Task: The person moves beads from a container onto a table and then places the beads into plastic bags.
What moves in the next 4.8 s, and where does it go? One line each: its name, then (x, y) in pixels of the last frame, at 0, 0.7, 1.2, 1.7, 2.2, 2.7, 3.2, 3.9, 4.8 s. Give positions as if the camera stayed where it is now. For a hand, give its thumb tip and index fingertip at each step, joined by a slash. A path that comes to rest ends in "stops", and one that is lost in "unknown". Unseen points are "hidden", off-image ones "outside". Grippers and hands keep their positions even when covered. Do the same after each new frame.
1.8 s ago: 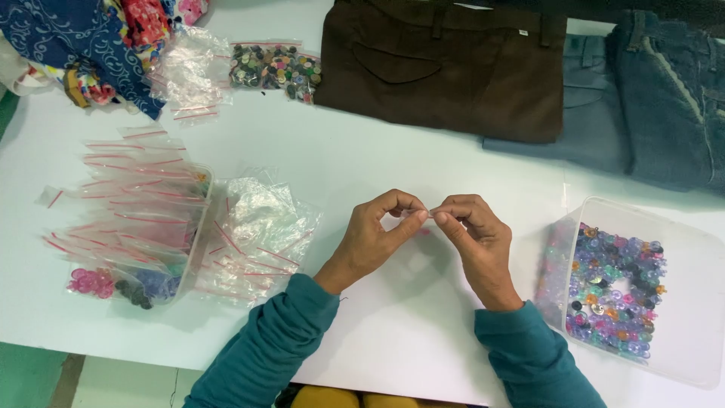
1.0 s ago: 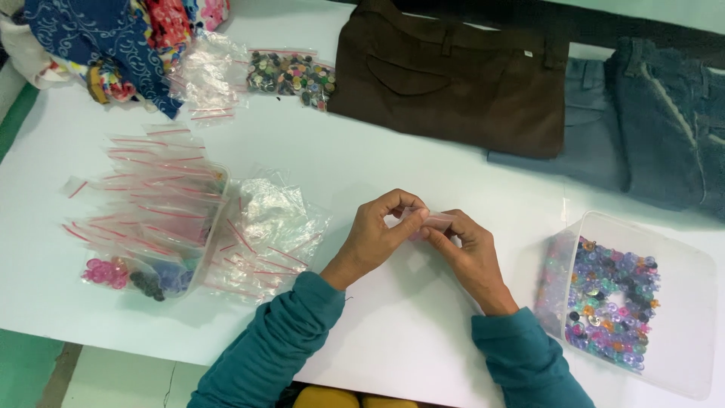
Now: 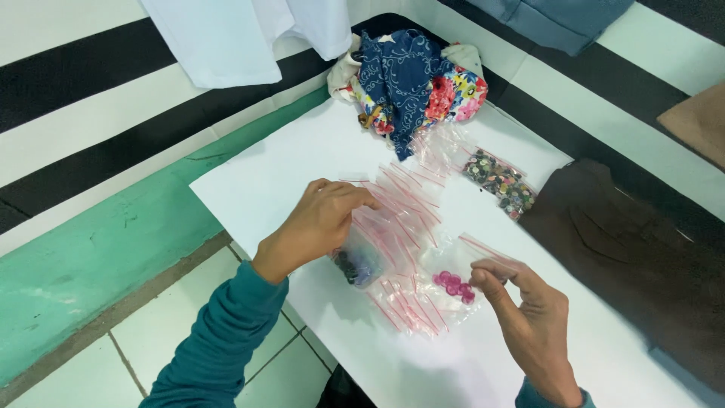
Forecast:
zip bag of pink beads: (468, 272) (397, 191) (371, 204) hidden hidden hidden hidden hidden hidden
left hand: (337, 213)/(375, 209) (345, 229)/(365, 222) (342, 231)/(359, 229) (367, 230)/(409, 206) (635, 407)/outside outside outside outside (544, 364)/(550, 356)
right hand: (477, 277)/(474, 271) (402, 185)/(405, 183) (382, 205)/(379, 187) (473, 220)/(475, 192) (666, 379)/(649, 345) outside outside outside (583, 385)/(576, 369)

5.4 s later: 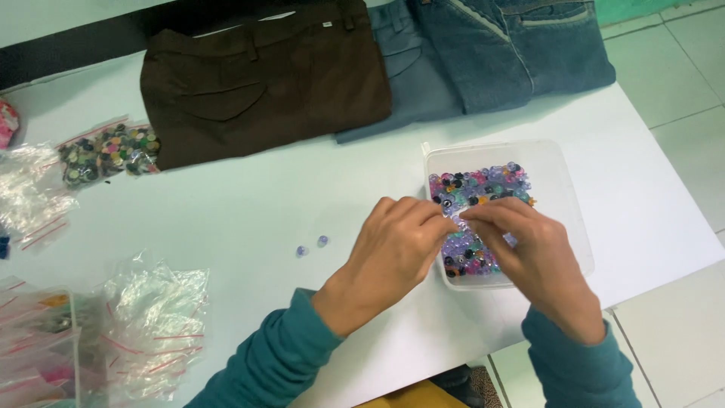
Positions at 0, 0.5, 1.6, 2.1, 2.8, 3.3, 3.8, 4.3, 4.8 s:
purple bead: hidden hidden (354, 260) (327, 261) (326, 258) stops
purple bead: hidden hidden hidden hidden hidden hidden hidden (339, 237) (311, 285)
purple bead: hidden hidden hidden hidden hidden hidden hidden (423, 229) (325, 279)
left hand: (440, 234)/(451, 229) (451, 214)/(454, 210) (309, 261)/(298, 256) (310, 273)/(302, 267) (356, 253)/(352, 241) (463, 205)/(465, 206) (463, 202)/(467, 199) (335, 240)/(332, 238) (308, 288)/(305, 286)
right hand: (475, 222)/(465, 214) (484, 226)/(477, 219) (356, 264)/(348, 254) (328, 262)/(328, 256) (379, 267)/(374, 252) (499, 219)/(497, 212) (495, 221)/(490, 215) (428, 240)/(427, 224) (330, 283)/(326, 273)

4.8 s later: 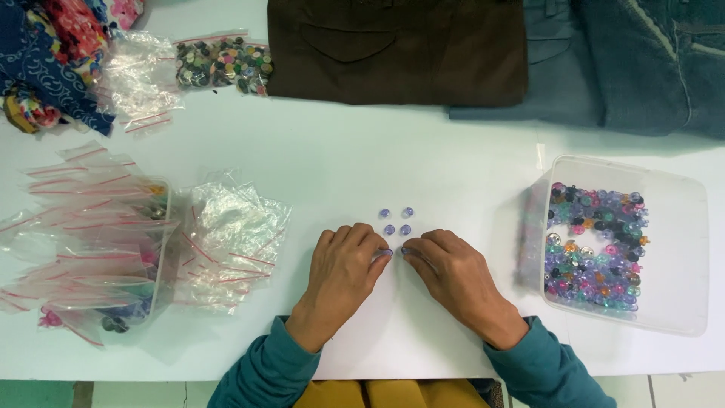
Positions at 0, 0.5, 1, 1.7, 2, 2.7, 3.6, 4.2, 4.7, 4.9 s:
purple bead: hidden hidden hidden hidden (467, 235) (380, 271) stops
purple bead: hidden hidden hidden hidden (528, 255) (399, 274) stops
purple bead: hidden hidden hidden hidden hidden hidden hidden hidden (425, 203) (405, 191)
left hand: (385, 254)/(382, 250) (431, 247)/(430, 236) (550, 255)/(557, 266) (562, 241)/(571, 238) (472, 245)/(466, 228) (392, 278)/(382, 257) (563, 264)/(562, 277) (558, 247)/(584, 248) (399, 197)/(398, 182) (395, 195)/(395, 184)
right hand: (409, 256)/(407, 245) (462, 275)/(462, 259) (597, 267)/(586, 258) (590, 256)/(584, 242) (538, 266)/(541, 246) (407, 281)/(405, 266) (608, 279)/(616, 291) (609, 256)/(604, 250) (429, 205)/(424, 196) (419, 196)/(414, 188)

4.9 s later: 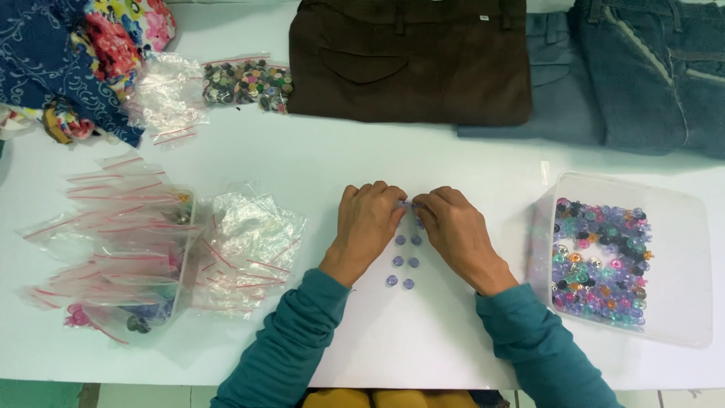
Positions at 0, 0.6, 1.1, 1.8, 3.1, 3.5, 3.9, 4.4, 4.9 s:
clear zip bag for purple beads: hidden hidden hidden (264, 260) (392, 223) (385, 231) (379, 232) (363, 210) (370, 210)
purple bead: (401, 204) (393, 211) (384, 219) (384, 219) (384, 219) (384, 219) (384, 219) (384, 219) hidden
purple bead: (411, 204) (400, 213) (389, 222) (389, 222) hidden hidden hidden (411, 206) (405, 197)
left hand: (401, 209)/(401, 198) (369, 211)/(368, 199) (242, 277)/(254, 260) (276, 296)/(286, 281) (396, 217)/(387, 221) (403, 257)/(404, 208) (400, 258)/(402, 212) (384, 235)/(376, 187) (387, 236)/(381, 189)
right hand: (424, 210)/(419, 202) (382, 212)/(377, 202) (259, 237)/(240, 214) (272, 235)/(260, 229) (391, 242)/(394, 237) (405, 246)/(398, 248) (398, 248)/(388, 241) (407, 210)/(411, 201) (405, 205)/(403, 188)

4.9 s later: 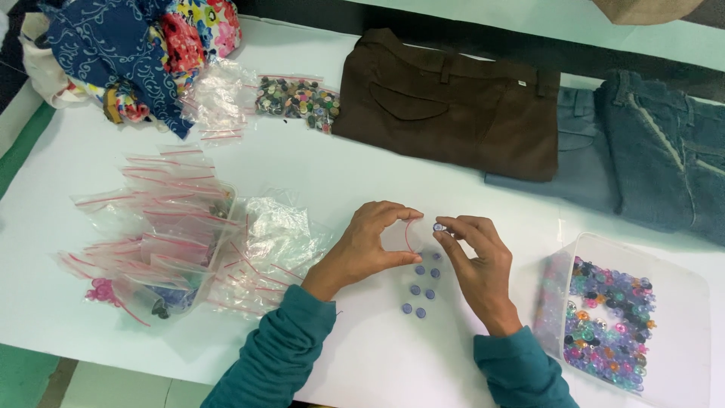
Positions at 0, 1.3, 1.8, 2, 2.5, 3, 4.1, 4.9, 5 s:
clear zip bag for purple beads: (406, 235) (406, 235) (409, 237) (409, 236) (411, 240) (416, 244) (420, 250) (404, 232) (405, 232)
purple bead: (436, 256) (445, 236) hidden hidden hidden hidden hidden hidden hidden
purple bead: (429, 294) (429, 294) (429, 294) (429, 294) (429, 294) (429, 294) (445, 253) hidden hidden
purple bead: (407, 308) (407, 308) (407, 308) (407, 308) (407, 308) (407, 308) (407, 308) (401, 328) (416, 315)
purple bead: (420, 313) (420, 313) (420, 313) (420, 313) (420, 313) (420, 313) (420, 313) (407, 330) (422, 314)
left hand: (418, 262)/(419, 217) (419, 260)/(420, 215) (422, 263)/(423, 218) (421, 262)/(422, 218) (424, 264)/(426, 220) (430, 270)/(432, 226) (435, 277)/(439, 233) (420, 254)/(421, 213) (420, 256)/(424, 214)
right hand: (439, 235)/(440, 219) (442, 243)/(444, 230) (444, 261)/(443, 246) (434, 278)/(433, 259) (427, 272)/(422, 259) (446, 251)/(449, 239) (442, 263)/(443, 245) (401, 332)/(393, 332) (415, 319)/(406, 313)

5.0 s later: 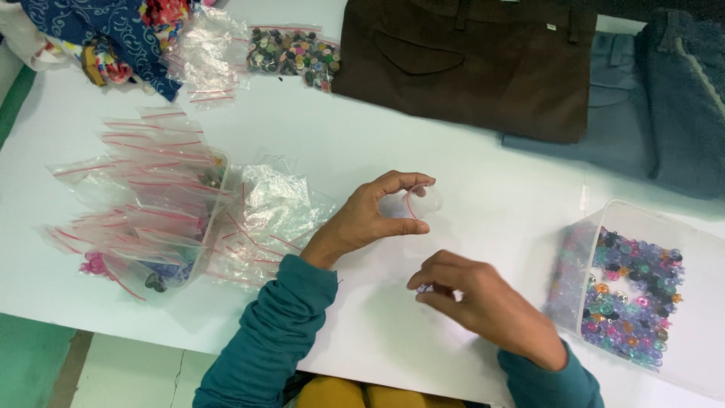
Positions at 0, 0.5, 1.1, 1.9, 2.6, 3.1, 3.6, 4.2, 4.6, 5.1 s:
clear zip bag for purple beads: (410, 204) (415, 211) (435, 203) (449, 196) (438, 194) (441, 194) (442, 209) (391, 226) (196, 323) outside
left hand: (426, 230)/(431, 184) (427, 214)/(442, 184) (428, 212)/(439, 190) (433, 222)/(432, 208) (429, 205)/(425, 208) (428, 205)/(425, 205) (433, 219)/(429, 213) (381, 226)/(385, 217) (114, 340)/(126, 309) (117, 256)/(117, 226)
right hand: (420, 296)/(411, 289) (470, 199)/(469, 181) (433, 207)/(431, 222) (443, 204)/(438, 209) (436, 209)/(435, 211) (432, 212)/(431, 205) (449, 205)/(448, 207) (418, 208)/(420, 206) (245, 289)/(253, 279) outside

